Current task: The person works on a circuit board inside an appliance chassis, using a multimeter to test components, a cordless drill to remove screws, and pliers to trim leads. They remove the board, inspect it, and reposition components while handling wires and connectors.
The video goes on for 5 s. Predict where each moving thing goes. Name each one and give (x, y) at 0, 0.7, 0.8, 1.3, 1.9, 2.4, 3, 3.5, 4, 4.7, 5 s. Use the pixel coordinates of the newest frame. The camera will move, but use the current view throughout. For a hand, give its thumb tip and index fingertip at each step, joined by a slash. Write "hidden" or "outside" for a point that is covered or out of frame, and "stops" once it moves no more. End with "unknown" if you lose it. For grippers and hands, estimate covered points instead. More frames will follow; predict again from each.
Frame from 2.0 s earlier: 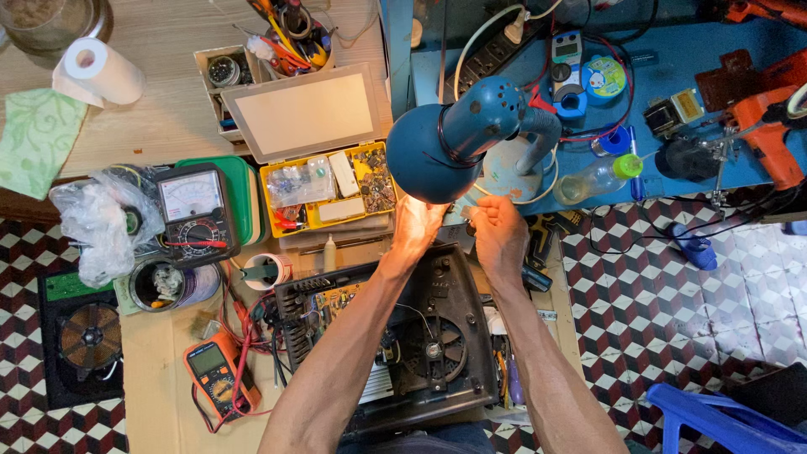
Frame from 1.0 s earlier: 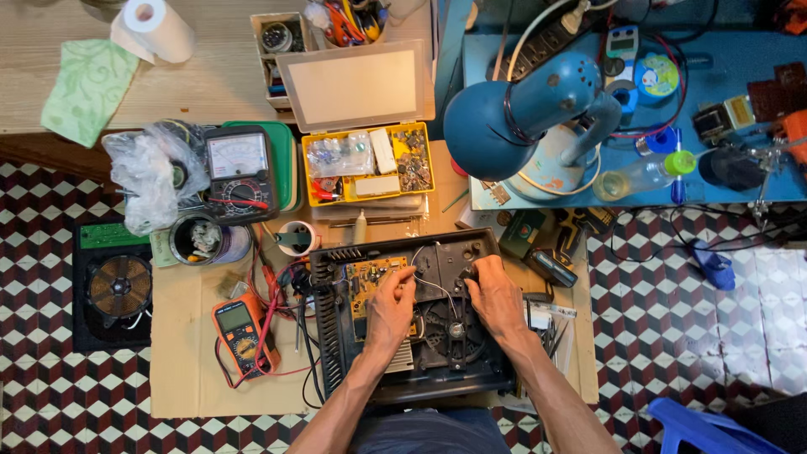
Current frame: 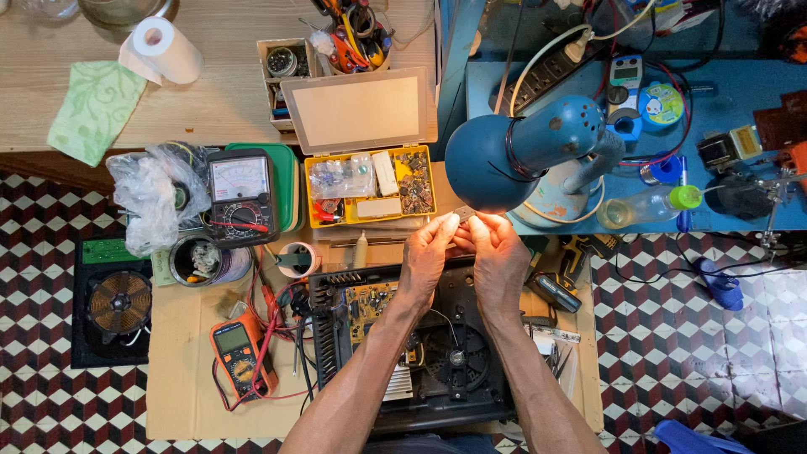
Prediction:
small black transistor: (463, 214) (463, 214) (464, 214) (465, 215) (465, 214) (468, 217) (392, 286) (419, 313) (394, 311) (359, 309) (353, 317)
left hand: (452, 220)/(466, 217) (451, 215)/(465, 213) (451, 216)/(465, 214) (453, 217)/(467, 214) (450, 216)/(465, 216) (458, 224)/(464, 216) (392, 294)/(393, 287) (419, 322)/(426, 304) (420, 317)/(426, 321) (347, 310)/(360, 305) (345, 323)/(356, 313)
right hand: (477, 221)/(472, 212) (479, 220)/(473, 215) (479, 220)/(474, 215) (481, 222)/(473, 215) (482, 222)/(473, 214) (491, 227)/(478, 215) (509, 234)/(519, 225) (498, 219)/(503, 209) (497, 208)/(504, 195) (488, 207)/(489, 198) (485, 206)/(482, 185)

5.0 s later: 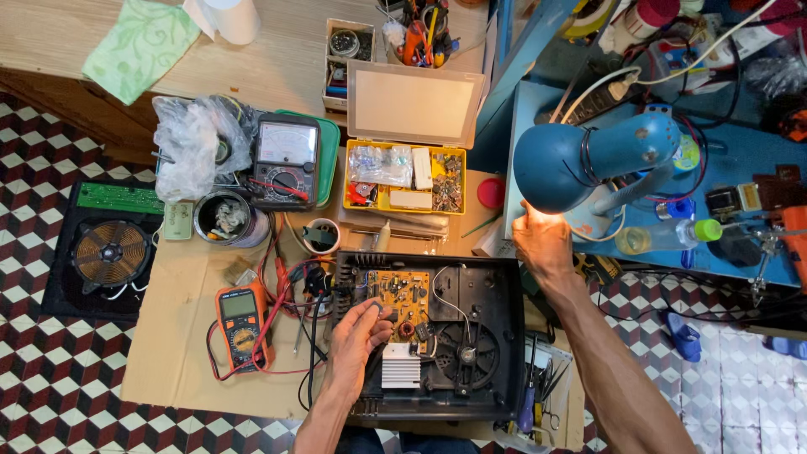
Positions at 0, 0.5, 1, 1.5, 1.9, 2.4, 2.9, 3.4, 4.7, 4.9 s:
small black transistor: (377, 304) (360, 324) (281, 339) (341, 344) (352, 340) (381, 313) (411, 285) (277, 324) hidden hidden
black soldering iron: (379, 352) (379, 352) (379, 352) (379, 352) (379, 352) (382, 349) (386, 346) (389, 343) (387, 372) (388, 365)
left hand: (371, 308)/(378, 301) (356, 331)/(361, 319) (277, 349)/(280, 337) (332, 349)/(339, 341) (345, 347)/(350, 338) (441, 202)/(437, 197) (416, 292)/(422, 288) (270, 331)/(284, 315) (312, 323)/(318, 324) (322, 310)/(323, 311)
right hand: (524, 217)/(524, 198) (451, 188)/(446, 173) (476, 209)/(472, 187) (431, 333)/(426, 313) (426, 338)/(428, 318) (481, 331)/(483, 309) (416, 308)/(423, 266) (380, 348)/(402, 355) (410, 354)/(395, 358) (400, 349)/(387, 354)

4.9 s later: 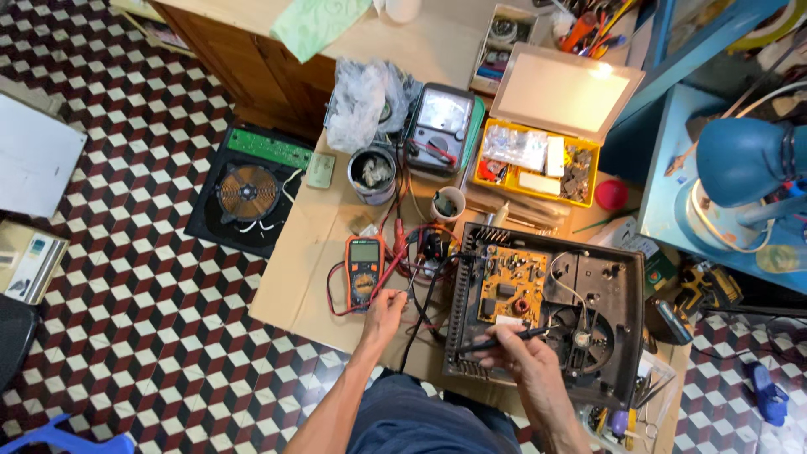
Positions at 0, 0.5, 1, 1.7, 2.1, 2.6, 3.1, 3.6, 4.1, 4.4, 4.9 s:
small black transistor: hidden hidden hidden (410, 156) (376, 173) (336, 192) (301, 209) (423, 230) (596, 260) (609, 246) (603, 240)
black soldering iron: (507, 339) (457, 326) (487, 336) (488, 332) (489, 328) (489, 328) (489, 328) (489, 328) hidden hidden hidden
black multimeter probe: hidden hidden hidden hidden hidden hidden (655, 258) (707, 326) (646, 309) (650, 290) (636, 279)
red multimeter probe: hidden hidden hidden hidden hidden hidden (759, 293) (710, 355) (671, 356) (677, 333) (660, 322)
left hand: (404, 292)/(402, 294) (386, 231)/(391, 233) (414, 172)/(407, 170) (398, 154)/(398, 159) (356, 205)/(367, 207) (345, 186)/(357, 188) (294, 211)/(300, 219) (331, 203)/(328, 210) (592, 254)/(588, 251) (602, 242)/(602, 241) (599, 236)/(597, 234)
right hand: (508, 331)/(490, 334) (460, 326)/(437, 322) (500, 335)/(499, 358) (389, 220)/(419, 188) (391, 183)/(374, 194) (442, 249)/(394, 242) (702, 315)/(674, 288) (721, 332)/(691, 318) (666, 332)/(644, 327) (668, 309)/(638, 300) (654, 297)/(627, 291)

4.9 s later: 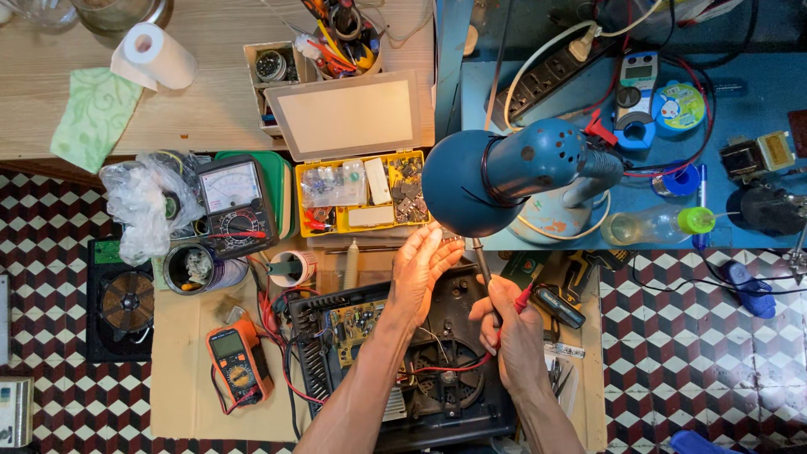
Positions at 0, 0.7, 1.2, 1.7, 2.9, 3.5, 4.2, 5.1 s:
small black transistor: (446, 232) (447, 228) (448, 227) (447, 227) (415, 258) (446, 272) (438, 280) (427, 282)
black multimeter probe: (484, 267) (476, 265) (465, 272) (461, 282) (432, 322) (414, 330) (396, 306) (396, 301)
red multimeter probe: (514, 309) (511, 307) (507, 313) (499, 319) (473, 290) (478, 290) (472, 294) hidden
left hand: (435, 233)/(444, 225) (434, 230)/(444, 220) (438, 232)/(443, 222) (433, 239)/(438, 225) (414, 279)/(418, 264) (421, 285)/(432, 284) (422, 292)/(424, 277) (411, 285)/(410, 277)
right hand: (499, 285)/(482, 281) (491, 285)/(477, 279) (483, 295)/(469, 287) (478, 303)/(465, 296) (466, 279)/(445, 269) (455, 273)/(454, 268) (451, 279)/(448, 285) (437, 301)/(444, 273)

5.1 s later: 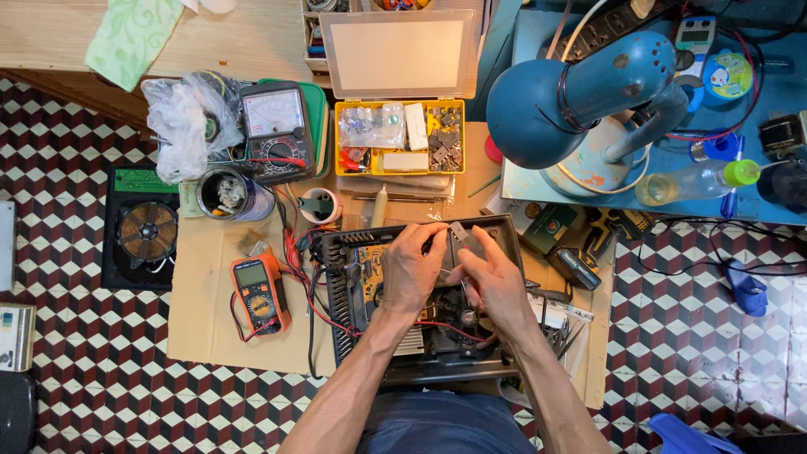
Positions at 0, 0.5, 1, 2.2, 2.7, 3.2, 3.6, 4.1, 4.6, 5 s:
small black transistor: (458, 232) (454, 232) (455, 228) (449, 240) (450, 236) (450, 238) (443, 243) (442, 252) (442, 249) (445, 245)
black multimeter probe: (426, 247) (425, 247) hidden (403, 255) (408, 254) (411, 256) (407, 261) (405, 267) (403, 262) (402, 259)
red multimeter probe: hidden hidden hidden (480, 262) (482, 254) (481, 246) hidden hidden hidden hidden
left hand: (443, 232)/(442, 225) (440, 234)/(440, 225) (441, 231)/(439, 224) (429, 244)/(433, 235) (435, 245)/(438, 233) (434, 248)/(438, 236) (424, 252)/(426, 241) (427, 255)/(430, 244) (426, 254)/(427, 243) (426, 248)/(428, 237)
right hand: (466, 251)/(472, 228) (451, 246)/(448, 229) (457, 241)/(447, 229) (462, 231)/(461, 246) (465, 227)/(461, 237) (465, 229)/(462, 240) (459, 239)/(445, 232) (453, 238)/(442, 243) stops

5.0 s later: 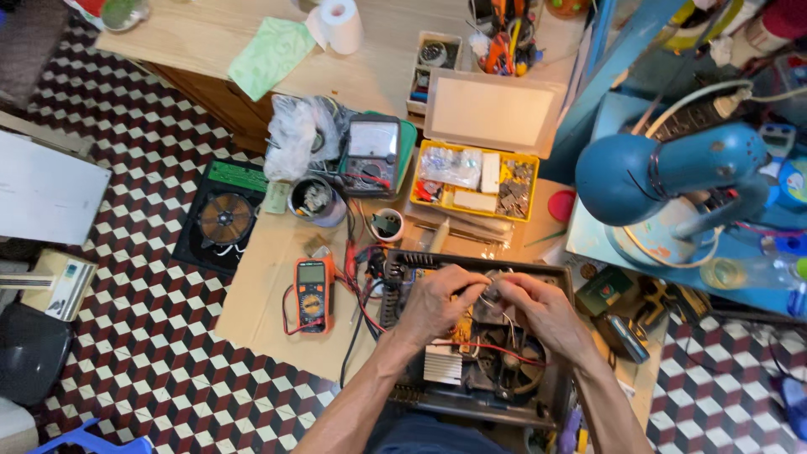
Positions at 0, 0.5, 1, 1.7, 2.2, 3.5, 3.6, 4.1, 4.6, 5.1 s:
small black transistor: (492, 293) (494, 286) (495, 287) (496, 289) (484, 277) (483, 273) (483, 272) (494, 285) stops
right hand: (506, 287)/(494, 290) (506, 283)/(500, 282) (508, 283)/(502, 281) (507, 285)/(501, 282) (513, 286)/(502, 272) (489, 292)/(484, 274) (491, 293)/(482, 277) (504, 279)/(498, 280) (508, 280)/(502, 279) (513, 286)/(501, 270)

